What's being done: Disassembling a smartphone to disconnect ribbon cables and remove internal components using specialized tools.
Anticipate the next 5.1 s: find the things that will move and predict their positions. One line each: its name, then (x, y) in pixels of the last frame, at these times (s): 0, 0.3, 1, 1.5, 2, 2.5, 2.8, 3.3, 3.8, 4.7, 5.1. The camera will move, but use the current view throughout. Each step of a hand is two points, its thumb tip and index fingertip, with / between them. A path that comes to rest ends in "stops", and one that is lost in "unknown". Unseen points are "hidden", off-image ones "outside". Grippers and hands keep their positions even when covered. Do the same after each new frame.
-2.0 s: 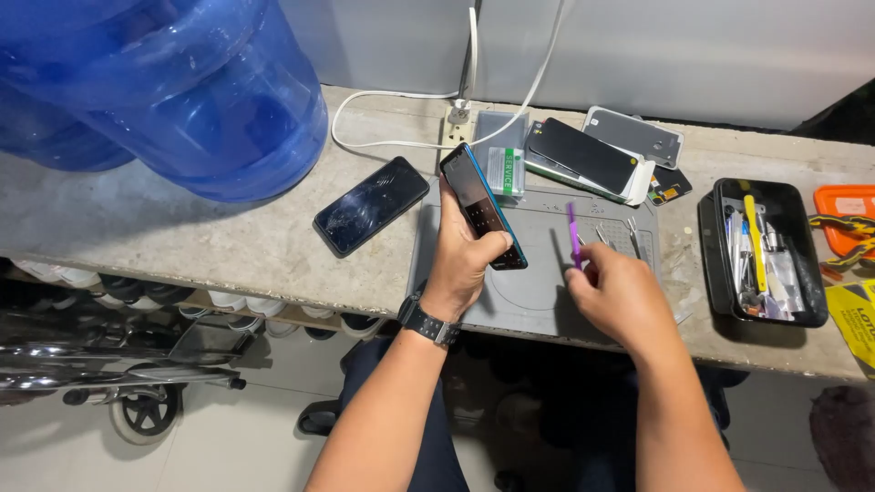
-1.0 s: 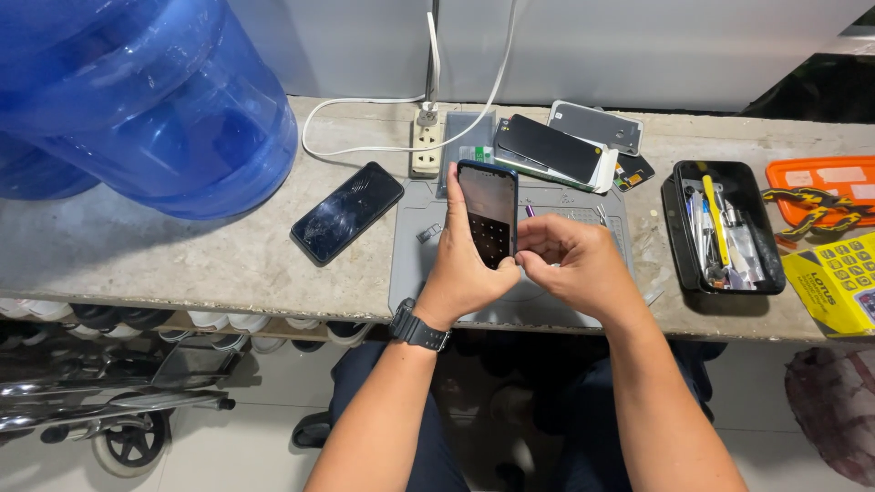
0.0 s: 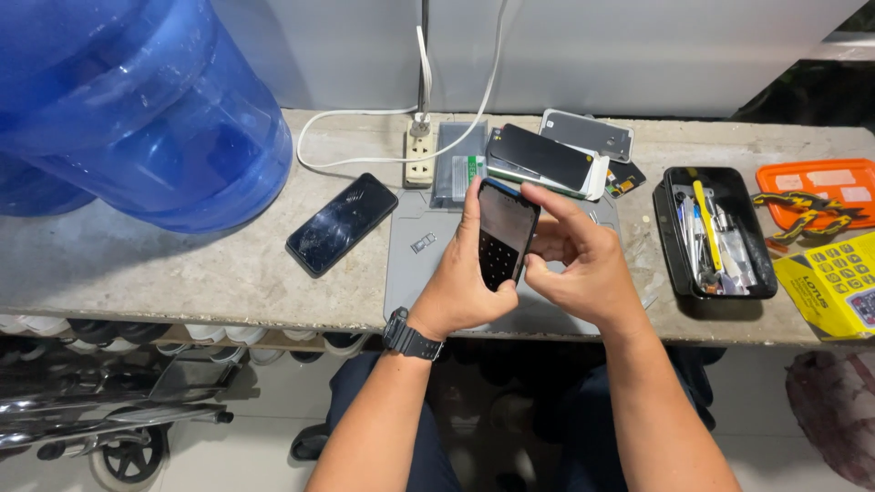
smartphone body with battery and circuit board: (502, 235) (504, 236) (508, 239) (516, 253) (526, 261) (545, 274) (536, 243) (455, 230) (444, 245) (444, 244) (457, 251)
blue-edged phone frame: (503, 235) (505, 236) (511, 236) (519, 250) (529, 259) (545, 274) (536, 243) (458, 227) (448, 242) (447, 243) (458, 250)
left hand: (506, 290)/(476, 185) (509, 295)/(486, 186) (497, 291)/(489, 181) (496, 296)/(504, 201) (497, 301)/(519, 213) (505, 302)/(550, 227) (498, 261)/(513, 198) (438, 215)/(394, 193) (458, 213)/(402, 198) (470, 233)/(431, 177) (481, 250)/(450, 183)
right hand: (528, 258)/(523, 187) (543, 236)/(526, 198) (554, 244)/(544, 240) (557, 269)/(561, 280) (569, 279)/(532, 217) (575, 263)/(557, 249) (597, 242)/(581, 220) (512, 260)/(508, 234) (495, 279)/(486, 273) (471, 305)/(476, 301) (474, 309)/(479, 309)

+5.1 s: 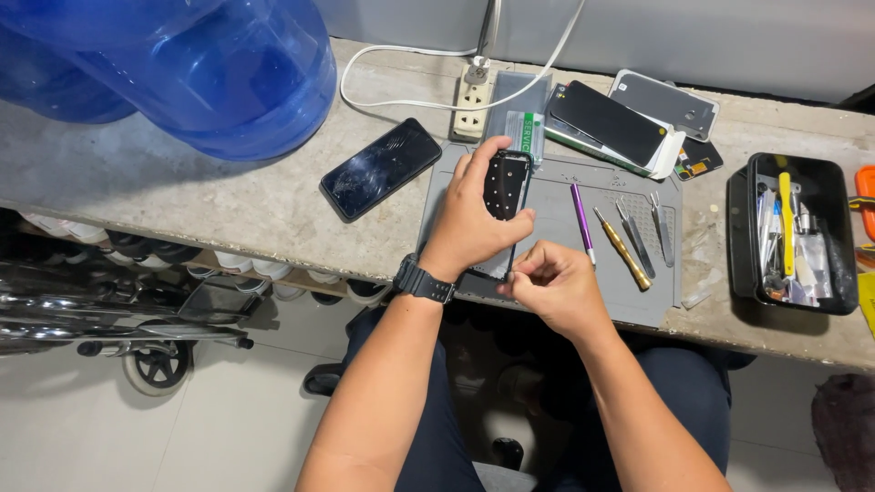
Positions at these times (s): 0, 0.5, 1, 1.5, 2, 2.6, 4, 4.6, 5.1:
smartphone body with battery and circuit board: (500, 215) (520, 232) (540, 237) (569, 208) (571, 217) (569, 223) (523, 175) stops
blue-edged phone frame: (502, 215) (521, 232) (541, 237) (571, 208) (572, 217) (570, 223) (523, 175) stops
left hand: (527, 217)/(505, 138) (530, 207)/(546, 159) (555, 258)/(544, 144) (567, 267)/(549, 155) (549, 281)/(561, 169) (546, 283)/(568, 172) (490, 214)/(555, 162) (473, 215)/(561, 170) (473, 210)/(562, 165)
right hand: (508, 279)/(513, 280) (530, 265)/(542, 237) (567, 244)/(580, 196) (592, 227)/(629, 166) (598, 233)/(618, 178) (607, 228)/(616, 191) (525, 254)/(530, 237) (513, 261)/(521, 250) (513, 261)/(521, 250)

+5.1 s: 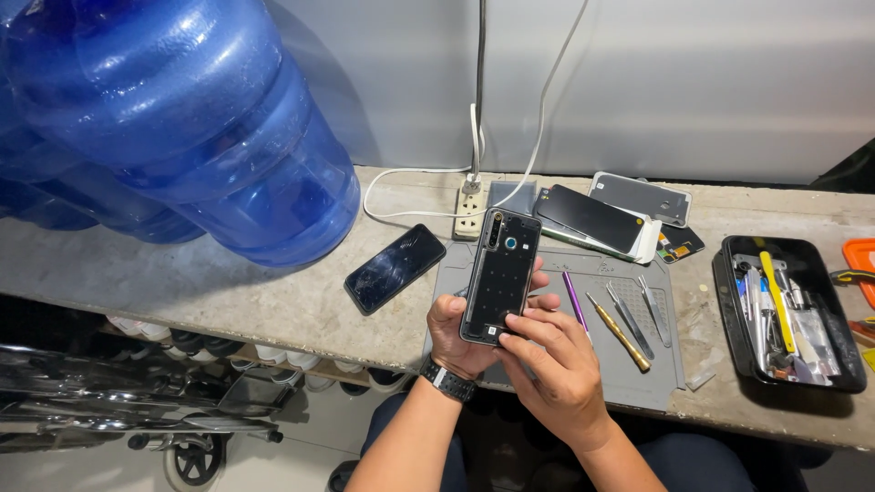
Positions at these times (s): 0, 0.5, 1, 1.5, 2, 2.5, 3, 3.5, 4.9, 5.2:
smartphone body with battery and circuit board: (500, 276) (500, 275) (497, 279) (498, 279) (494, 267) (511, 268) (513, 266) (515, 267) (524, 287) (537, 301)
blue-edged phone frame: (500, 276) (500, 275) (497, 279) (498, 279) (494, 267) (516, 268) (521, 265) (523, 266) (532, 285) (544, 304)
left hand: (461, 304)/(538, 262) (459, 299)/(535, 261) (457, 295)/(536, 267) (457, 299)/(534, 267) (479, 287)/(514, 250) (533, 300)/(516, 248) (551, 317)/(503, 244) (549, 313)/(501, 242) (514, 327)/(511, 267) (526, 355)/(512, 273)
right hand: (500, 346)/(505, 337) (502, 346)/(508, 341) (500, 348)/(504, 350) (499, 348)/(505, 350) (520, 331)/(519, 322) (549, 327)/(533, 305) (547, 326)/(540, 302) (552, 329)/(542, 304) (541, 320)/(540, 293) (539, 316)/(528, 291)

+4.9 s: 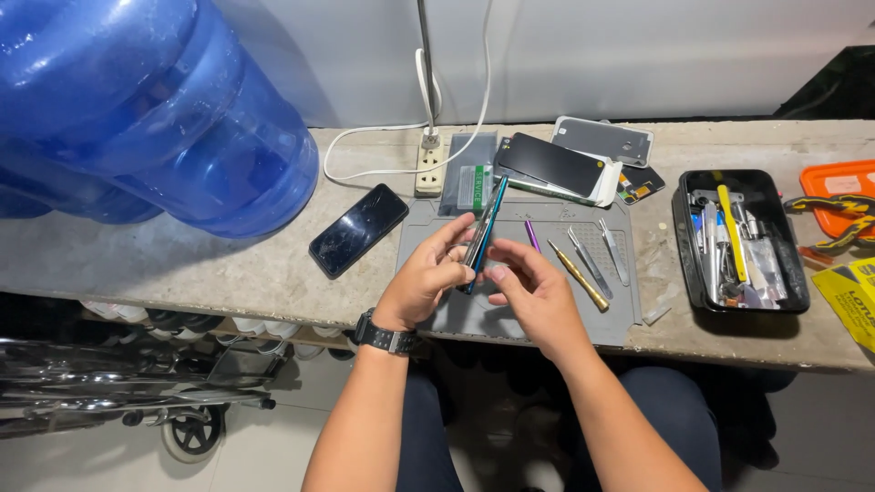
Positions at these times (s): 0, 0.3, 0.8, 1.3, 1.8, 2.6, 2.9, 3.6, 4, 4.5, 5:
smartphone body with battery and circuit board: (479, 238) (492, 251) (478, 258) (481, 251) (478, 251) (484, 246) (462, 256) (489, 281) (485, 268) (480, 253) (468, 252)
blue-edged phone frame: (487, 235) (499, 253) (483, 258) (487, 251) (484, 251) (484, 246) (465, 253) hidden hidden (482, 246) (472, 246)
left hand: (470, 278)/(468, 219) (481, 304)/(467, 225) (487, 309)/(454, 245) (494, 297)/(467, 244) (495, 296)/(466, 245) (451, 294)/(475, 236) (434, 260)/(458, 249) (488, 262)/(506, 261) (494, 271)/(512, 269) (509, 272)/(437, 215) (486, 242)/(432, 214)
right hand: (493, 268)/(495, 243) (493, 265)/(485, 242) (490, 278)/(481, 249) (497, 267)/(493, 238) (498, 264)/(491, 233) (498, 269)/(496, 252) (523, 255)/(519, 249) (519, 257)/(511, 243) (510, 254)/(511, 246) (512, 259)/(514, 256) (525, 266)/(512, 254)

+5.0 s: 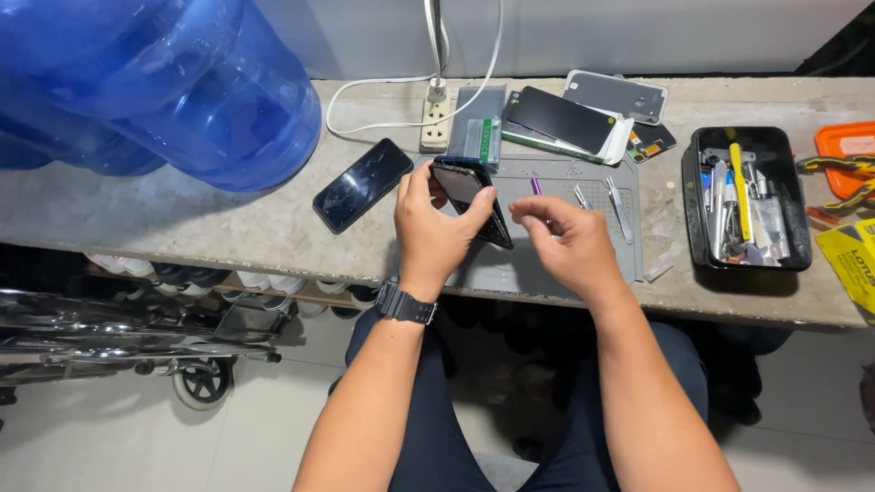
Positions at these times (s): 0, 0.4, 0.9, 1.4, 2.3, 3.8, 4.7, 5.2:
smartphone body with battery and circuit board: (472, 202) (480, 203) (478, 203) (469, 205) (447, 214) (419, 228) (396, 226) (386, 226)
blue-edged phone frame: (476, 197) (485, 198) (484, 197) (484, 196) (463, 202) (453, 221) (489, 183) (508, 153)
purple precision screwdriver: (536, 187) (536, 187) (536, 187) (530, 198) (514, 194) stops
left hand: (490, 192)/(436, 164) (503, 194)/(448, 158) (503, 193)/(447, 160) (485, 196)/(434, 166) (453, 209)/(410, 167) (383, 216)/(391, 174) (343, 211)/(361, 170) (328, 215)/(348, 176)
right hand: (528, 219)/(515, 206) (524, 237)/(508, 219) (514, 239)/(505, 222) (514, 250)/(507, 233) (499, 256)/(486, 225) (462, 272)/(462, 205) (483, 237)/(484, 189) (538, 184)/(510, 177)

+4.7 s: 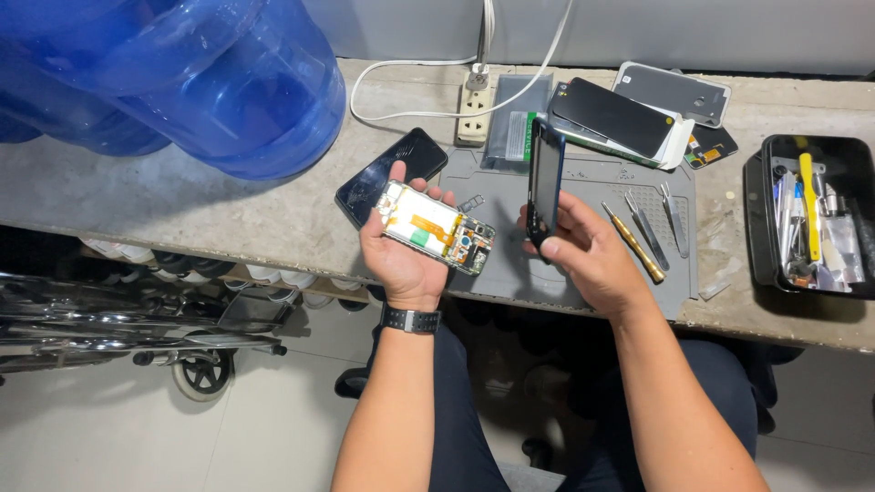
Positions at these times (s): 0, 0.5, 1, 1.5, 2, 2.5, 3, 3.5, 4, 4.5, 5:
smartphone body with battery and circuit board: (433, 228) (422, 228) (428, 231) (430, 232) (432, 234) (437, 234) (438, 234) (456, 245) (455, 245) (435, 237) (405, 236)
blue-edged phone frame: (544, 187) (570, 155) (563, 165) (563, 163) (550, 172) (544, 190) (544, 195) (512, 229) (515, 232) (575, 180) (632, 172)
left hand: (378, 211)/(396, 165) (361, 214)/(381, 170) (367, 211)/(396, 169) (366, 208)/(400, 167) (370, 206)/(406, 168) (377, 207)/(410, 169) (380, 206)/(412, 168) (447, 215)/(457, 175) (448, 215)/(458, 178) (380, 203)/(412, 178) (334, 213)/(377, 182)
right hand: (536, 247)/(535, 193) (603, 193)/(569, 182) (592, 196)/(577, 187) (592, 203)/(576, 184) (585, 208)/(561, 193) (572, 212)/(549, 198) (571, 215)/(545, 204) (548, 222)/(534, 220) (559, 208)/(541, 215) (627, 182)/(610, 178) (687, 175)/(679, 182)

